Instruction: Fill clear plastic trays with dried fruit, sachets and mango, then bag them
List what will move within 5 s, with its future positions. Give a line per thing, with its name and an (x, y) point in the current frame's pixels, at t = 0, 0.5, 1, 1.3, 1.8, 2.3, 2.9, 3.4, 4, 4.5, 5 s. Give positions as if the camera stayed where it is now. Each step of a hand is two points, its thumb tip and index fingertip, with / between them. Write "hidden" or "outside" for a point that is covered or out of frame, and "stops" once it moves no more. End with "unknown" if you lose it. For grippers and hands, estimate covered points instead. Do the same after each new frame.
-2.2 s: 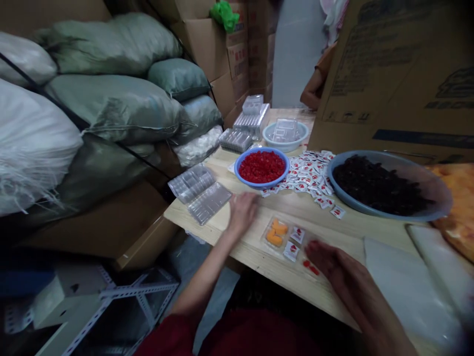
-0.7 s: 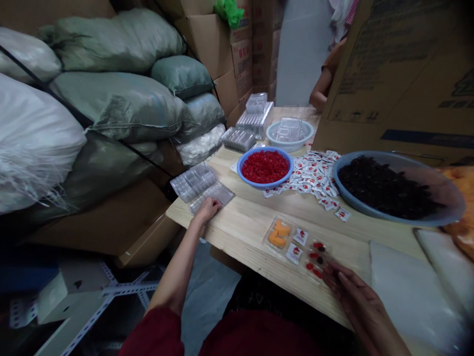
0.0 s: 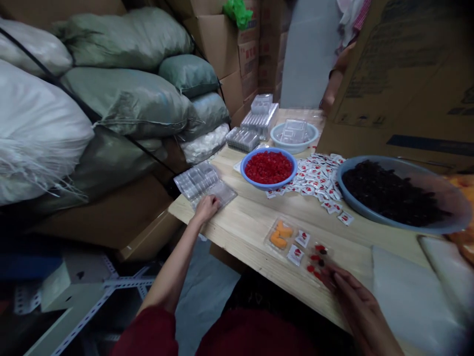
filled clear plastic tray: (299, 248) (299, 248) (299, 248) (299, 248) (299, 248) (299, 248) (299, 248) (299, 248) (299, 248) (299, 248) (301, 232)
clear plastic tray lid: (216, 196) (216, 197) (215, 198) (213, 197) (211, 197) (211, 197) (211, 197) (210, 194) (237, 207) (301, 242) (306, 227)
left hand: (218, 202)/(219, 205) (220, 201)/(221, 204) (240, 212)/(238, 214) (237, 208)/(237, 213) (237, 209)/(237, 215) (236, 209)/(238, 214) (235, 208)/(237, 214) (222, 195)/(224, 196) (218, 213)/(223, 214) (276, 225)/(276, 217) (279, 218)/(279, 218)
right hand: (339, 279)/(331, 266) (285, 244)/(280, 239) (248, 200)/(236, 199) (246, 202)/(234, 199) (244, 201)/(234, 201) (243, 201)/(234, 201) (242, 201)/(233, 200) (235, 197)/(234, 195) (263, 219)/(264, 213) (323, 263)/(336, 253) (324, 242)/(329, 242)

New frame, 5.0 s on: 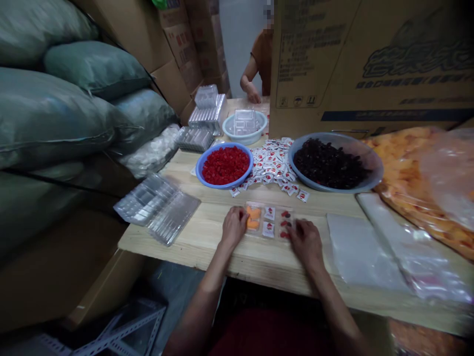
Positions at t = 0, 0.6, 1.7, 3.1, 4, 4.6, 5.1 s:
filled clear plastic tray: (268, 222) (295, 266) (271, 237) (304, 255) (308, 248) (313, 258) (324, 259)
clear plastic tray lid: (268, 221) (296, 265) (272, 237) (306, 255) (310, 247) (315, 258) (327, 259)
clear plastic packaging bag: (358, 252) (358, 252) (355, 244) (356, 244) (350, 243) (349, 249) (350, 243)
left hand: (246, 216)/(246, 215) (275, 262)/(276, 250) (260, 245)/(259, 236) (291, 256)/(289, 250) (297, 259)/(287, 244) (304, 264)/(298, 251) (317, 264)/(311, 255)
right hand: (288, 227)/(293, 223) (325, 268)/(323, 254) (346, 267)/(345, 269) (354, 263)/(350, 264) (345, 257)/(342, 250) (337, 235)/(333, 234) (334, 251)/(330, 249)

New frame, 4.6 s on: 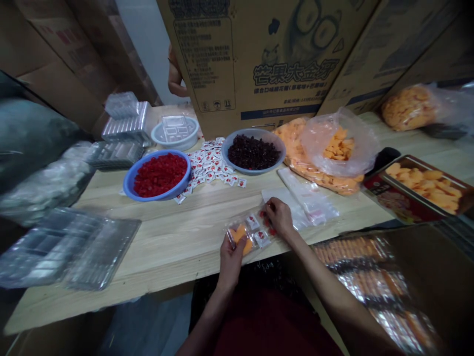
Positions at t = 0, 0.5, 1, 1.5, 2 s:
filled clear plastic tray: (254, 229) (262, 227) (271, 221) (272, 217) (292, 235)
clear plastic tray lid: (254, 228) (262, 226) (271, 220) (272, 216) (293, 234)
clear plastic packaging bag: (280, 213) (278, 208) (277, 214) (272, 214) (301, 236)
left hand: (246, 237)/(242, 229) (255, 232)/(253, 228) (251, 237)/(253, 228) (251, 234)/(239, 233) (274, 247)/(260, 232)
right hand: (268, 206)/(267, 206) (267, 218)/(265, 218) (262, 234)/(261, 239) (252, 254)/(252, 240) (317, 266)/(307, 240)

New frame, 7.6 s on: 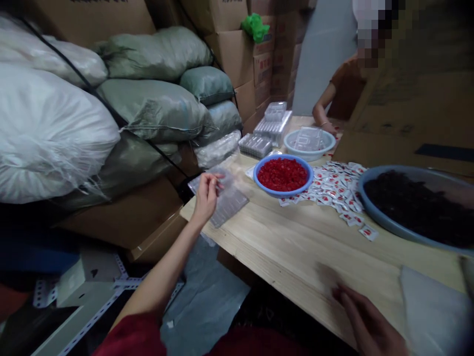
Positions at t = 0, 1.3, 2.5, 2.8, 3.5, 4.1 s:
clear plastic compartment tray: (224, 179) (319, 261) stops
left hand: (217, 182)/(219, 183) (288, 173)/(288, 172) (298, 184)/(299, 181) (289, 184)/(288, 181) (282, 176)/(282, 176) (345, 265)/(351, 262)

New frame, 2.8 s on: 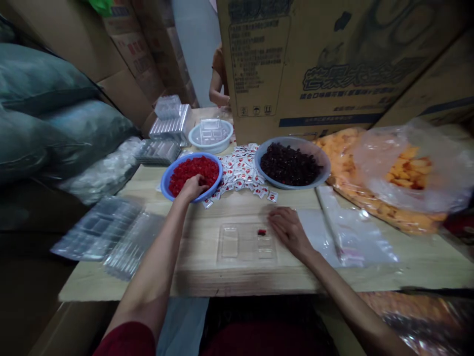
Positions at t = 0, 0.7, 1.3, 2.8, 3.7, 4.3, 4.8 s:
red dried fruit piece: hidden hidden hidden (190, 181) (272, 257) (267, 256) (267, 255)
left hand: (206, 186)/(205, 182) (194, 181)/(195, 181) (262, 239)/(265, 234) (193, 180)/(191, 179) (261, 237)/(257, 233) (265, 253)/(271, 253) (258, 235)/(260, 237)
right hand: (273, 221)/(268, 219) (293, 170)/(289, 169) (271, 245)/(270, 247) (291, 250)/(287, 251) (277, 244)/(276, 243) (274, 256)/(268, 253) (280, 247)/(275, 245)

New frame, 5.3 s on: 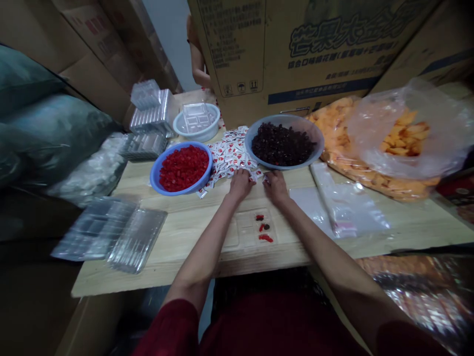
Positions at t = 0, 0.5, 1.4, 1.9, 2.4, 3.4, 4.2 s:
white and red sachet: (250, 180) (240, 203) (245, 220) stops
white and red sachet: (266, 179) (252, 233) (247, 240) (247, 240) (247, 240) (247, 240) hidden
orange mango piece: hidden hidden hidden hidden hidden (229, 228) (225, 245)
orange mango piece: hidden hidden hidden hidden (434, 127) (247, 219) (227, 233)
left hand: (254, 182)/(253, 178) (238, 207)/(236, 211) (245, 221)/(244, 217) (238, 227)/(236, 222) (233, 222)/(230, 216) (225, 229)/(227, 222) (223, 250)/(220, 242)
right hand: (266, 181)/(262, 175) (254, 233)/(251, 229) (395, 175)/(388, 165) unknown

